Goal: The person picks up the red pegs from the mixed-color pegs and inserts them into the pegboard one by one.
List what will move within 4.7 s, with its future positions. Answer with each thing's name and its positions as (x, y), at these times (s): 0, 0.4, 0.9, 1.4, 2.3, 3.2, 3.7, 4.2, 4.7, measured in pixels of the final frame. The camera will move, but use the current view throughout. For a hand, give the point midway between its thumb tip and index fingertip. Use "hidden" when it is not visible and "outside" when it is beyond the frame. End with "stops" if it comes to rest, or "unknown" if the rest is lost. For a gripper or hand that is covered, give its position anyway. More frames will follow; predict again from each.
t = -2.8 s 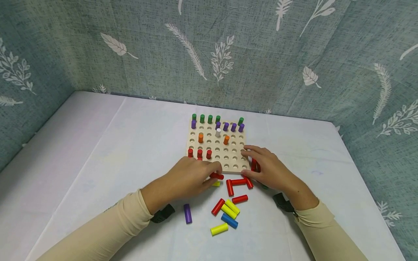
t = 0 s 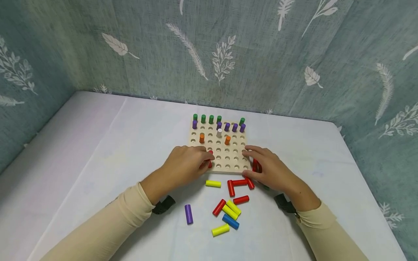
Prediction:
left hand: (205, 163) (204, 162) (205, 163) (206, 162) (215, 182) (218, 202) (218, 207) (218, 210) (216, 211)

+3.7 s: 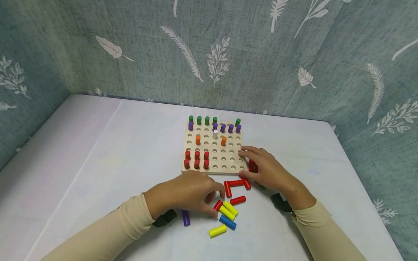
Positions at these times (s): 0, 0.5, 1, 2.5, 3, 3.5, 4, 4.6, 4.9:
red peg: (217, 207) (217, 207) (216, 207) (220, 188) (219, 170) (218, 153) (215, 151) (214, 154) (214, 155)
left hand: (215, 208) (215, 211) (213, 211) (219, 191) (217, 171) (215, 151) (211, 152) (210, 154) (211, 156)

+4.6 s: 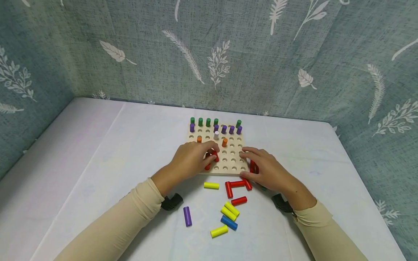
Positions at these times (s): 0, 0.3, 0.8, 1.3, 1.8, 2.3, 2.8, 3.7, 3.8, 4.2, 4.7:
left hand: (211, 155) (212, 156) (212, 158) (212, 157) (212, 157) (213, 154) (215, 154) (226, 175) (226, 177) (226, 187) (225, 191)

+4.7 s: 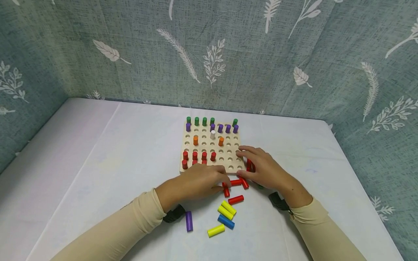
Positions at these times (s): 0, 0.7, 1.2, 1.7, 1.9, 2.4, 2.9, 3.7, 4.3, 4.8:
red peg: (226, 190) (224, 192) (224, 192) (224, 192) (224, 193) (226, 188) (225, 178) (216, 164) (212, 161) (211, 162)
left hand: (222, 190) (220, 191) (219, 191) (219, 192) (219, 192) (220, 190) (217, 180) (209, 167) stops

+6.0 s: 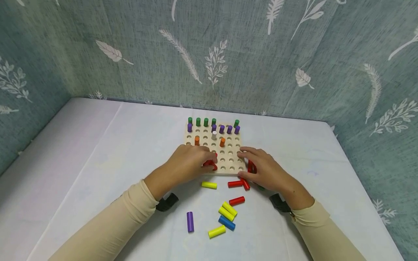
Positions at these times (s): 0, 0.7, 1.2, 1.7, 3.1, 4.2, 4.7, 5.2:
left hand: (208, 168) (208, 167) (209, 166) (211, 166) (211, 166) (185, 143) (182, 159) (182, 160)

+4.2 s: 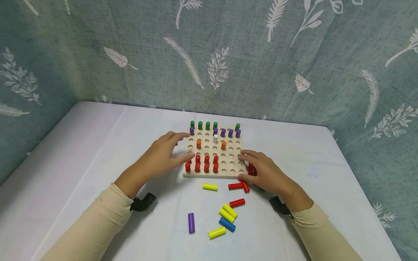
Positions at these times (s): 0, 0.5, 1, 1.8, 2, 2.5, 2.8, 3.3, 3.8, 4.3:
left hand: (188, 145) (185, 161) stops
right hand: (232, 167) (233, 167) (237, 162) (249, 164) (248, 166) (247, 166) (246, 167) (247, 166) (247, 164) (245, 160)

